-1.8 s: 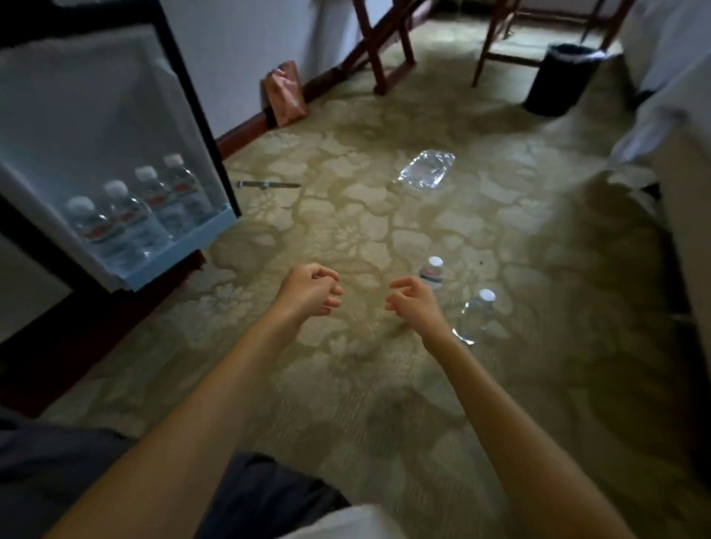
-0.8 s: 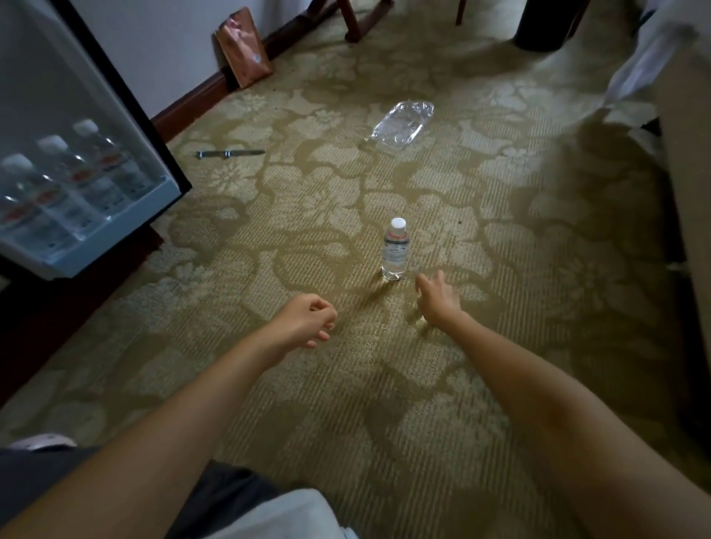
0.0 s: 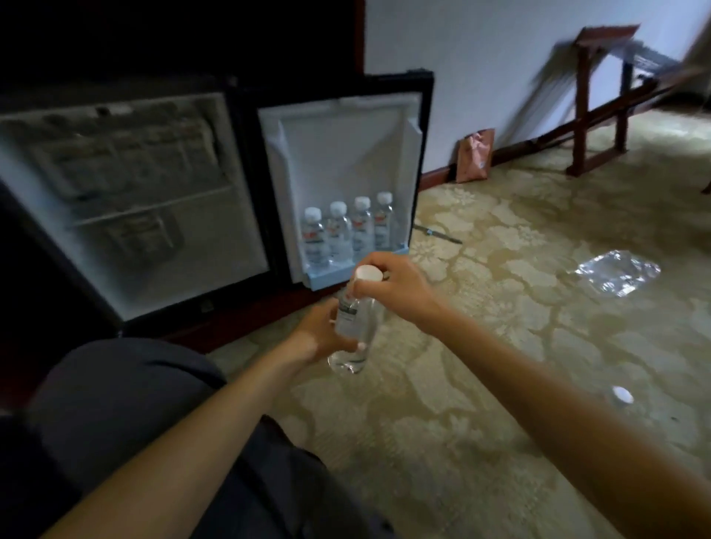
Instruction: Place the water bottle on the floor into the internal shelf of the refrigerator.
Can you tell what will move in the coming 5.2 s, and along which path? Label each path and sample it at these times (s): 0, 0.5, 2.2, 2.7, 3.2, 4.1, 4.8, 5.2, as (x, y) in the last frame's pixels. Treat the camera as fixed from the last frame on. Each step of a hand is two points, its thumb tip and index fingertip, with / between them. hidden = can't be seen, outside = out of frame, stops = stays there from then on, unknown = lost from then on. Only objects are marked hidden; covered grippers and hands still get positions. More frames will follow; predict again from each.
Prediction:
clear water bottle with white cap: (355, 320) (164, 251) hidden (173, 227) stops
clear water bottle with white cap: (614, 409) (614, 409) (614, 409) (614, 409) (614, 409) (591, 409) (571, 429) (486, 366)
left hand: (370, 352)/(357, 321) (180, 251)/(167, 236) unknown
right hand: (347, 291)/(352, 283) (206, 242)/(190, 225) unknown

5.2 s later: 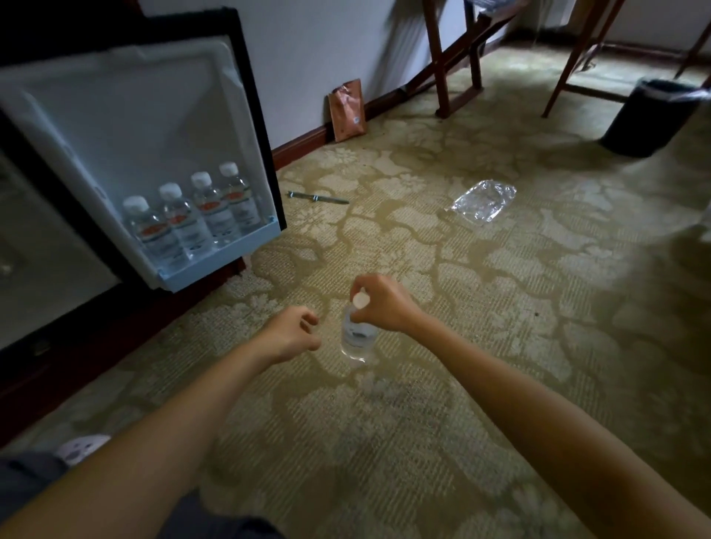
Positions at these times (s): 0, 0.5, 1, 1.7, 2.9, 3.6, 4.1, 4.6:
clear water bottle with white cap: (359, 328) (76, 281) outside outside outside outside stops
left hand: (323, 342)/(320, 324) (170, 316)/(172, 265) outside outside outside outside unknown
right hand: (349, 314)/(351, 297) (101, 253)/(98, 235) outside outside (14, 271)/(33, 252) outside unknown

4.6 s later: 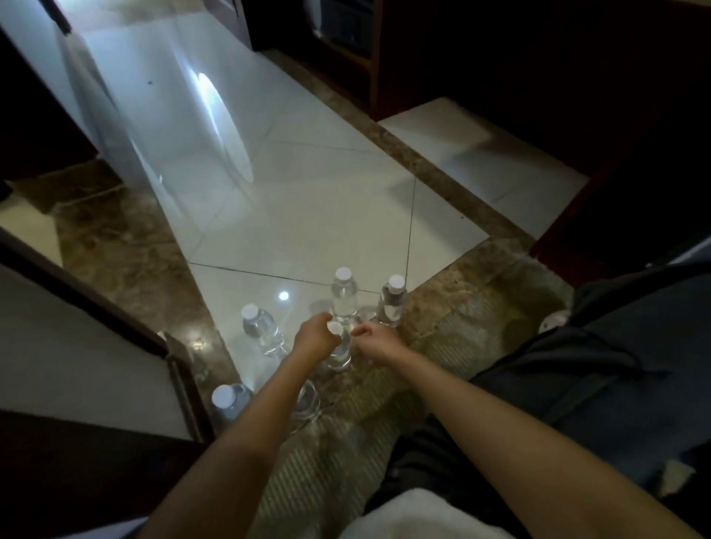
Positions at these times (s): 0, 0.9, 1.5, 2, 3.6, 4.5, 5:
clear water bottle with white cap: (338, 347) (360, 327) (671, 134) outside outside outside outside
left hand: (339, 336)/(332, 318) (372, 310)/(372, 294) (686, 111)/outside outside outside outside (710, 104)/outside
right hand: (353, 339)/(350, 333) (380, 347)/(377, 327) (574, 193)/(573, 163) outside outside outside outside

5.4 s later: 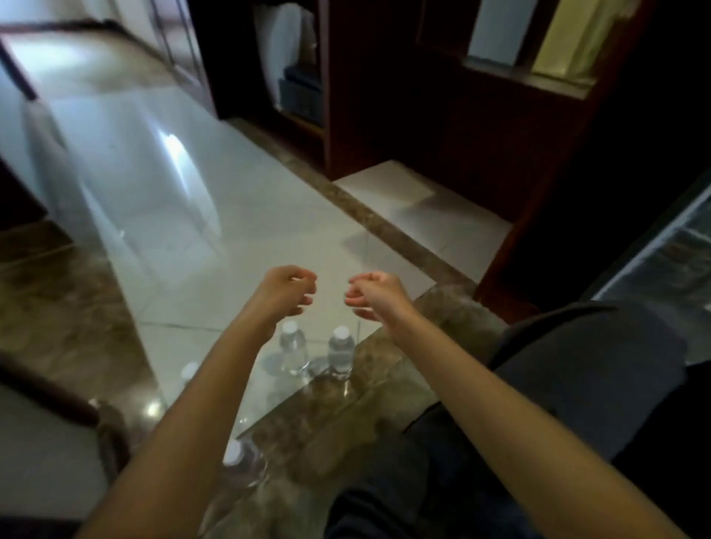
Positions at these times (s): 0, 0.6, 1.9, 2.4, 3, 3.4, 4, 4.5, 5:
clear water bottle with white cap: (242, 462) (224, 475) (653, 191) outside (683, 284) (663, 264) (673, 258) stops
left hand: (312, 283)/(319, 280) (239, 453)/(236, 439) (680, 168)/(710, 150) outside (629, 291)/(628, 292) (626, 292)/(633, 282) (616, 289)/(620, 289) (610, 181)/(619, 187) (345, 261)/(354, 258)
right hand: (354, 286)/(346, 285) (273, 443)/(270, 436) (591, 228)/(597, 181) (688, 295)/outside (657, 286)/(681, 282) (638, 277)/(661, 266) (644, 286)/(661, 284) (678, 184)/(687, 176) (395, 267)/(395, 256)

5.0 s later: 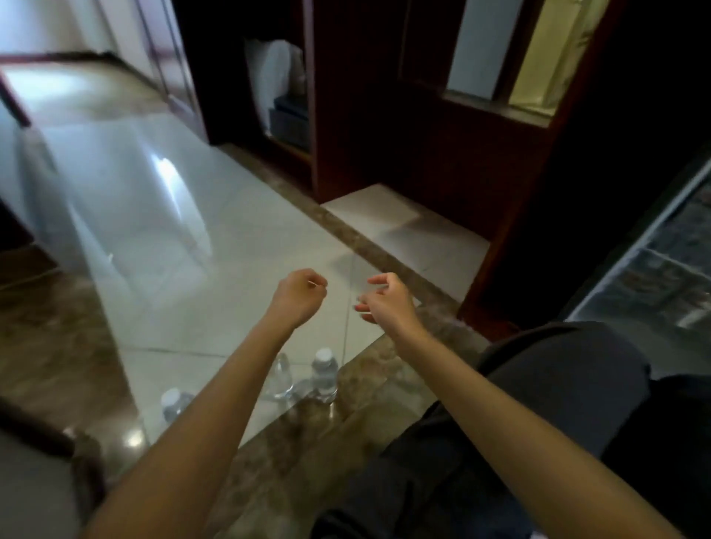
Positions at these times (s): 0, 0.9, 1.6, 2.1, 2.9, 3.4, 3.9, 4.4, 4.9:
clear water bottle with white cap: (324, 374) (323, 373) (352, 314) (533, 226) (682, 322) (656, 309) (654, 297) stops
left hand: (317, 288)/(327, 285) (330, 367)/(325, 358) (367, 300)/(369, 289) (551, 204)/(572, 188) (705, 314)/outside (627, 299)/(625, 299) (623, 300)/(620, 296) (621, 251)/(631, 254) (418, 219)/(425, 217)
right hand: (365, 293)/(365, 282) (354, 372)/(349, 374) (349, 344)/(357, 324) (503, 256)/(510, 214) (645, 329)/(667, 323) (631, 312)/(652, 308) (630, 308)/(646, 303) (644, 280)/(646, 276) (455, 236)/(459, 225)

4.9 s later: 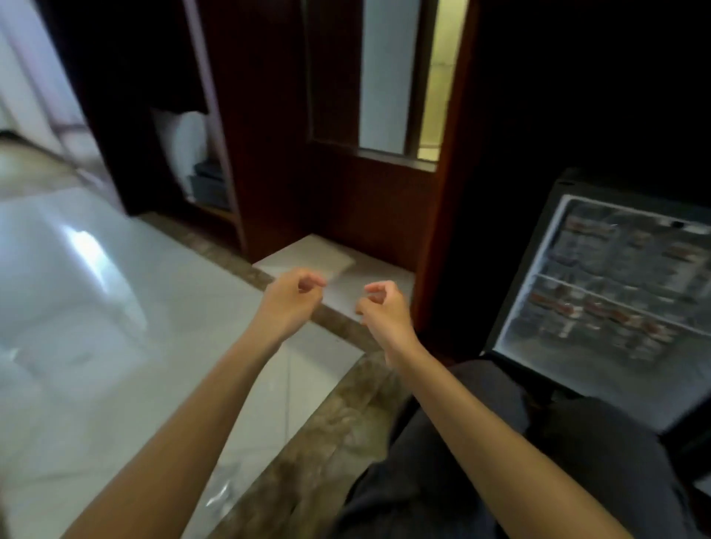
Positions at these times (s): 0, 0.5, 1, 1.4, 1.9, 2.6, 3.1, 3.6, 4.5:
clear water bottle with white cap: outside outside outside outside (218, 421) (535, 294) (596, 354) (597, 332) (595, 319)
left hand: (318, 289)/(327, 285) (110, 538)/(111, 511) outside outside (241, 374)/(243, 377) (557, 259)/(574, 258) (567, 313)/(572, 317) (544, 326)/(547, 329) (532, 322)/(535, 324)
right hand: (357, 300)/(361, 288) (159, 528)/(164, 513) outside outside/(183, 536) (221, 453)/(230, 409) (505, 313)/(509, 275) (571, 367)/(585, 352) (575, 344)/(595, 330) (556, 344)/(557, 343)

